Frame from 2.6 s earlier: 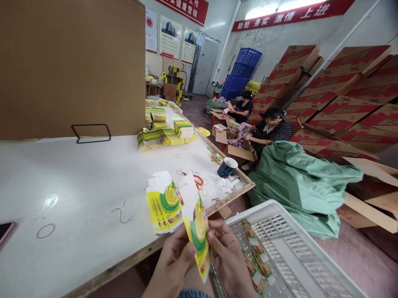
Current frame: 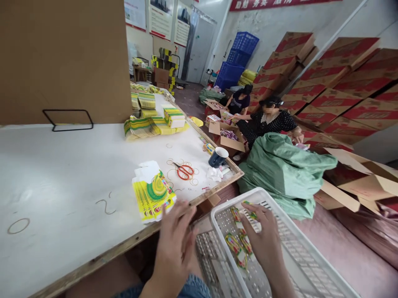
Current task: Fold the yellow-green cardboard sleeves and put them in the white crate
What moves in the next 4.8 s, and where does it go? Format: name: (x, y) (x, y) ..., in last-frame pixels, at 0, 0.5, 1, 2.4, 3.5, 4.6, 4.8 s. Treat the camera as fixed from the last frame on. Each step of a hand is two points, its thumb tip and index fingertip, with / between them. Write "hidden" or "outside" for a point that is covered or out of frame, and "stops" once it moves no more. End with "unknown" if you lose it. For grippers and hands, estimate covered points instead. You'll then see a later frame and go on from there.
yellow-green cardboard sleeve: (157, 189) (165, 186) (209, 228) (210, 244) (217, 255) (233, 235) hidden
left hand: (191, 228)/(194, 207) (168, 220)/(156, 196) (209, 241)/(213, 211) (208, 228)/(212, 224) (215, 248)/(216, 227) (205, 238)/(213, 221) (176, 217)/(173, 196)
right hand: (239, 214)/(239, 207) (179, 189)/(178, 192) (215, 236)/(212, 230) (216, 236)/(216, 249) (223, 241)/(218, 228) (236, 227)/(234, 222) (219, 210)/(218, 203)

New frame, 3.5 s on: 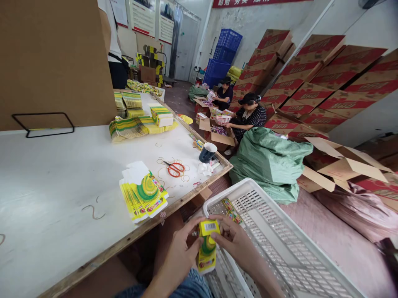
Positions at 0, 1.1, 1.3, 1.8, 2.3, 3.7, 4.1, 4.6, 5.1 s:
yellow-green cardboard sleeve: (208, 245) (223, 225) hidden hidden hidden hidden hidden hidden hidden
yellow-green cardboard sleeve: (147, 189) (147, 189) (147, 189) (175, 202) (195, 223) (208, 241) (204, 234) (204, 232) (229, 225)
left hand: (206, 238)/(206, 220) (196, 231)/(202, 213) (167, 214)/(162, 193) (159, 218)/(150, 194) (185, 231)/(197, 211) (204, 251)/(202, 220) (201, 242)/(202, 219) (200, 242)/(202, 217) (202, 231)/(203, 215)
right hand: (214, 231)/(209, 220) (225, 217)/(223, 213) (208, 203)/(207, 196) (187, 202)/(187, 197) (201, 231)/(198, 230) (212, 226)/(210, 235) (214, 225)/(206, 220) (205, 234)/(204, 218) (231, 217)/(228, 211)

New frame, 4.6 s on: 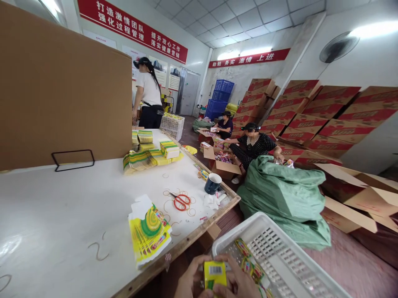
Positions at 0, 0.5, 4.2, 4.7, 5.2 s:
yellow-green cardboard sleeve: (215, 281) (243, 272) hidden hidden hidden
left hand: (212, 294)/(211, 261) (212, 278)/(213, 257) unknown
right hand: (217, 286)/(215, 262) (244, 261)/(241, 254) (231, 210)/(231, 206) (233, 210)/(234, 207) (201, 268)/(195, 258)

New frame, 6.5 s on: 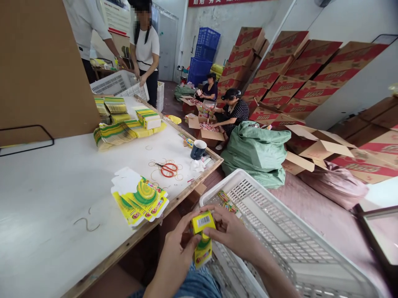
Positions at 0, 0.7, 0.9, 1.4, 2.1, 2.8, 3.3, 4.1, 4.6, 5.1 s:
yellow-green cardboard sleeve: (203, 238) (210, 247) (228, 217) hidden hidden hidden hidden hidden hidden hidden
yellow-green cardboard sleeve: (144, 195) (144, 195) (144, 195) (149, 195) (193, 226) (189, 236) (194, 227) (204, 223) (210, 237) (207, 238)
left hand: (200, 236)/(200, 213) (208, 238)/(204, 213) (195, 230)/(193, 206) (151, 215)/(139, 197) (196, 240)/(195, 207) (184, 218)/(198, 210) (191, 225)/(197, 212) (196, 229)/(187, 202) (207, 239)/(196, 210) (205, 234)/(203, 212)
right hand: (206, 226)/(201, 213) (211, 221)/(204, 218) (228, 208)/(223, 203) (156, 189)/(157, 190) (199, 221)/(199, 219) (198, 229)/(193, 207) (200, 228)/(194, 222) (212, 219)/(211, 202) (215, 215)/(209, 217) (211, 225)/(206, 213)

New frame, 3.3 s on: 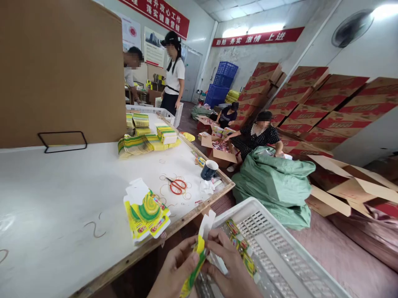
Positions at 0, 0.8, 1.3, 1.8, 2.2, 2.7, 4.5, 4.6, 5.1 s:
yellow-green cardboard sleeve: (198, 257) (210, 255) (216, 273) (214, 273) (214, 279) (210, 272) hidden hidden hidden
yellow-green cardboard sleeve: (149, 208) (149, 208) (149, 208) (149, 208) (149, 208) (149, 208) (190, 243) (194, 239) (203, 256)
left hand: (197, 253)/(205, 239) (202, 259)/(195, 225) (213, 276)/(203, 237) (210, 269)/(210, 241) (211, 269)/(209, 239) (208, 267)/(206, 238) (183, 240)/(188, 229) (187, 242)/(183, 223) (196, 260)/(189, 223)
right hand: (206, 260)/(200, 250) (220, 252)/(220, 230) (223, 248)/(217, 249) (218, 259)/(213, 242) (216, 263)/(214, 247) (216, 258)/(213, 243) unknown

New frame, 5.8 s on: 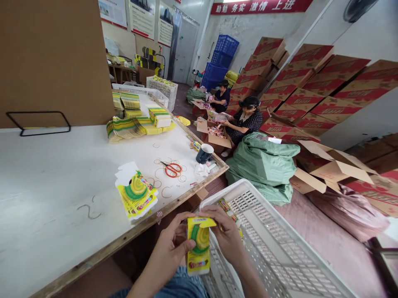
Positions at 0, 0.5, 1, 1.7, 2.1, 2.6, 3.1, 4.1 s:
yellow-green cardboard sleeve: (137, 190) (137, 190) (137, 190) (146, 191) (148, 188) (146, 188) (171, 220) (187, 232)
left hand: (197, 241)/(195, 216) (194, 237)/(192, 213) (194, 237)/(194, 214) (151, 215)/(145, 195) (137, 210)/(128, 193) (126, 205)/(108, 191) (164, 222)/(170, 196) (185, 231)/(184, 211)
right hand: (209, 222)/(200, 215) (198, 228)/(196, 216) (208, 220)/(206, 220) (155, 189)/(157, 192) (160, 188)/(160, 191) (159, 188)/(161, 191) (178, 216)/(177, 216) (195, 224)/(193, 208)

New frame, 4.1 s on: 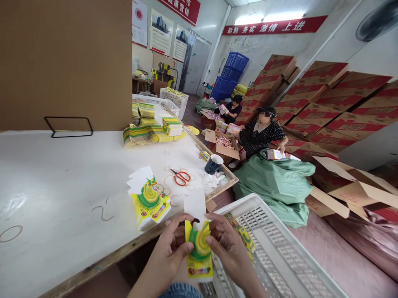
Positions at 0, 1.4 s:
yellow-green cardboard sleeve: (198, 244) (207, 257)
left hand: (197, 242)/(195, 221) (209, 248)/(205, 221)

